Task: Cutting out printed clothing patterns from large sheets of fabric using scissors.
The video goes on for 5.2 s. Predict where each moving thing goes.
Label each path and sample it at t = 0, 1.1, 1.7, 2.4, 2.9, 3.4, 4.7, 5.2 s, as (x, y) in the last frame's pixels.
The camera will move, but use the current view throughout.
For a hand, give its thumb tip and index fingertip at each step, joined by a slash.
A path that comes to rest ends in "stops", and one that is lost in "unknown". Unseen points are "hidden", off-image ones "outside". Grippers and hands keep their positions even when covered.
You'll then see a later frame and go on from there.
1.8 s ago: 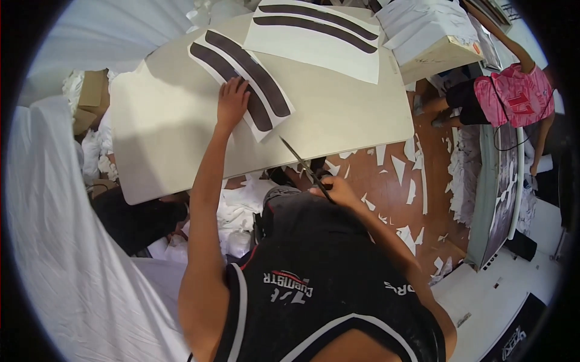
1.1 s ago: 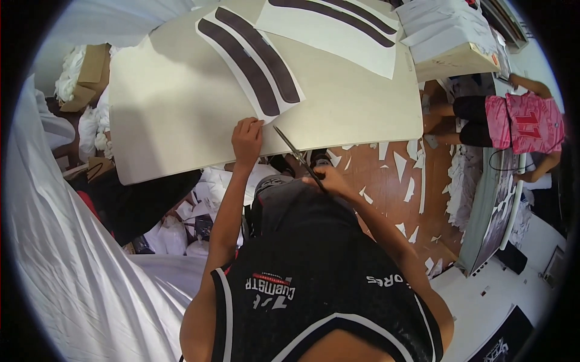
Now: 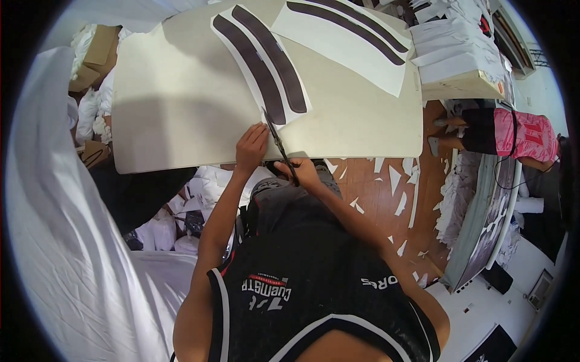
large black scissors: (280, 147) (269, 97) (305, 137) (261, 138) (264, 139) (309, 159) (395, 130) (405, 136)
white sheet with two dark stripes: (265, 62) (244, 52) (243, 60) (217, 95) (215, 97) (186, 106) hidden hidden
white sheet with two dark stripes: (346, 36) (346, 36) (346, 36) (346, 36) (346, 36) (346, 36) (351, 32) (309, 54)
left hand: (265, 136)/(267, 129) (267, 139)/(266, 129) (239, 91)/(246, 74) (237, 117)/(230, 104) (235, 118)/(226, 106) (181, 139)/(172, 129) (374, 74)/(377, 59) (344, 86)/(342, 69)
right hand: (276, 164)/(289, 174) (265, 112)/(284, 117) (307, 161)/(321, 165) (257, 158)/(272, 164) (258, 159)/(273, 165) (315, 185)/(328, 182) (400, 153)/(405, 155) (411, 154)/(411, 158)

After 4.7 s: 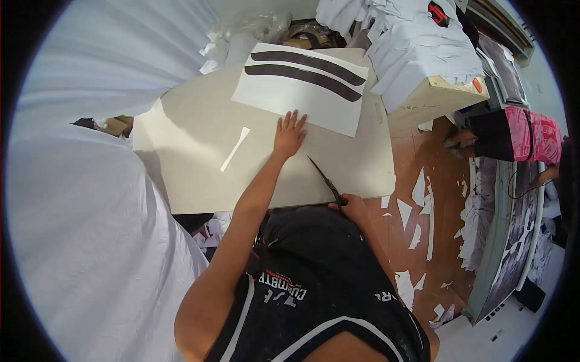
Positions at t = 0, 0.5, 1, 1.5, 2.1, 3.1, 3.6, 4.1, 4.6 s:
large black scissors: (328, 183) (343, 187) (310, 182) (304, 181) (278, 152) (226, 132) (322, 170) (346, 178) (319, 208)
white sheet with two dark stripes: (304, 83) (265, 117) (263, 128) (266, 127) (261, 124) (257, 105) (257, 105) (267, 127) (263, 125)
wide blank paper offcut: hidden hidden hidden hidden (236, 149) (226, 198) hidden hidden hidden
left hand: (304, 131)/(305, 114) (273, 151)/(268, 137) (275, 161)/(268, 147) (279, 163)/(266, 153) (277, 163)/(263, 153) (263, 213)/(246, 203) (265, 160)/(257, 155) (280, 132)/(276, 117) (258, 149)/(256, 140)
right hand: (330, 207)/(343, 206) (343, 206)/(355, 208) (314, 203)/(329, 205) (306, 201)/(320, 205) (280, 167)/(295, 169) (233, 147)/(247, 143) (327, 191)/(342, 193) (349, 201)/(361, 205) (321, 228)/(331, 231)

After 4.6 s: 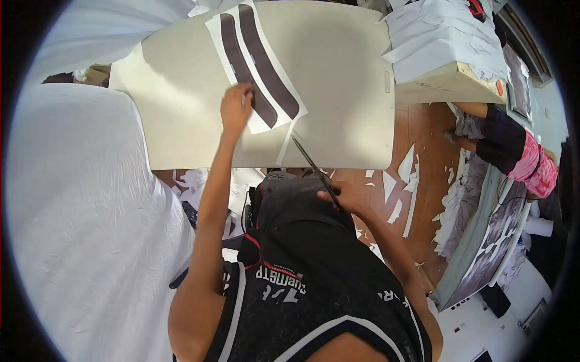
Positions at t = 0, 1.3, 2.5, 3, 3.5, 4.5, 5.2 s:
large black scissors: (316, 170) (264, 142) (202, 93) (183, 66) (178, 63) (321, 143) (344, 130)
white sheet with two dark stripes: (256, 69) (238, 72) (236, 65) (231, 60) stops
short white paper strip: (285, 143) (285, 143) (285, 143) (285, 143) (285, 143) (285, 143) (298, 113)
long white paper strip: hidden hidden hidden (197, 73) (171, 104) (194, 148) hidden
left hand: (249, 94)/(248, 84) (248, 146)/(249, 128) (243, 145)/(243, 128) (238, 140)/(240, 127) (215, 153)/(218, 144) (272, 148)/(273, 126) (278, 134)/(287, 118)
right hand: (318, 194)/(326, 197) (272, 161)/(290, 164) (210, 110)/(229, 116) (185, 79)/(200, 87) (178, 74)/(197, 81) (316, 168)/(323, 173) (334, 143)/(334, 157)

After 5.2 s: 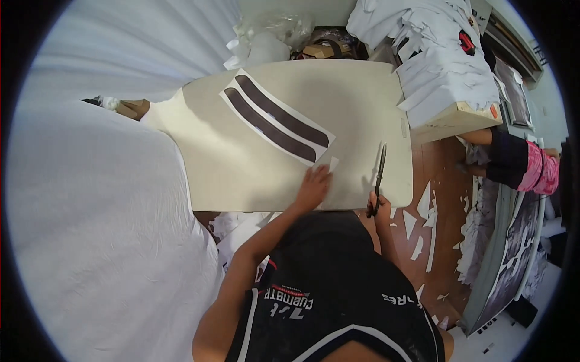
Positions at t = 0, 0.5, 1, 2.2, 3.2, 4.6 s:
large black scissors: (379, 179) (378, 203) (353, 206) (344, 166) (378, 169) (378, 169)
white sheet with two dark stripes: (276, 119) (270, 118) (255, 158) (209, 150) stops
short white paper strip: (332, 167) (355, 210) (355, 210) (355, 210) (355, 210) hidden
stack of striped printed sheets: hidden hidden hidden hidden (531, 107) (504, 78)
left hand: (324, 185)/(331, 172) (276, 133)/(277, 119) (229, 166)/(224, 158) (350, 266)/(353, 256) (460, 205)/(454, 207) (494, 79)/(484, 78)
right hand: (370, 191)/(370, 203) (362, 214)/(362, 224) (335, 221)/(338, 230) (348, 195)/(353, 189) (504, 129)/(499, 133) (504, 84)/(505, 87)

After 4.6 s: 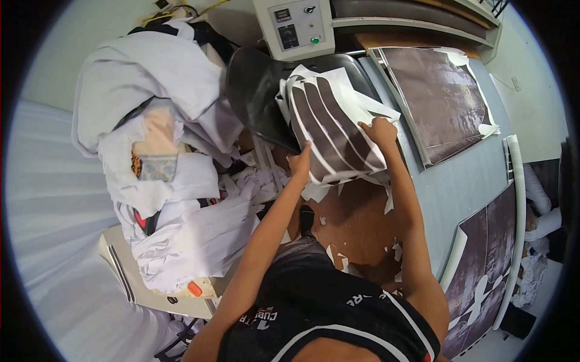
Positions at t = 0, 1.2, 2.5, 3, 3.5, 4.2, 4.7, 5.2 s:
stack of striped printed sheets: (337, 125) (358, 117) hidden hidden (363, 112) (373, 136) (373, 142) (394, 151)
left hand: (308, 143)/(292, 148) (314, 133)/(317, 129) unknown
right hand: (358, 124)/(374, 122) (483, 109)/(485, 110) (511, 138)/(511, 134) (492, 121)/(495, 111) (410, 91)/(409, 88) (404, 141)/(406, 151) (402, 134)/(399, 134) (439, 168)/(440, 152)

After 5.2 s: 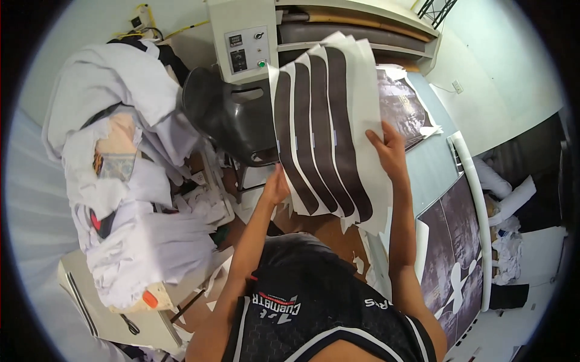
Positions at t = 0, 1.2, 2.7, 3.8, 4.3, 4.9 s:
large black scissors: (128, 322) hidden (122, 322) (143, 342) (146, 350) (161, 360)
stack of striped printed sheets: (326, 134) (134, 360) (100, 283) (99, 274) stops
white sheet with four dark stripes: hidden hidden (89, 290) (89, 292) (105, 311) (102, 326)
left hand: (279, 162)/(294, 156) outside (90, 306)/(95, 309) (88, 310)/(91, 313) (95, 326)/(99, 328) (120, 343)/(110, 337)
right hand: (369, 132)/(367, 120) outside (120, 338)/(117, 335) (145, 358)/(148, 357) outside outside

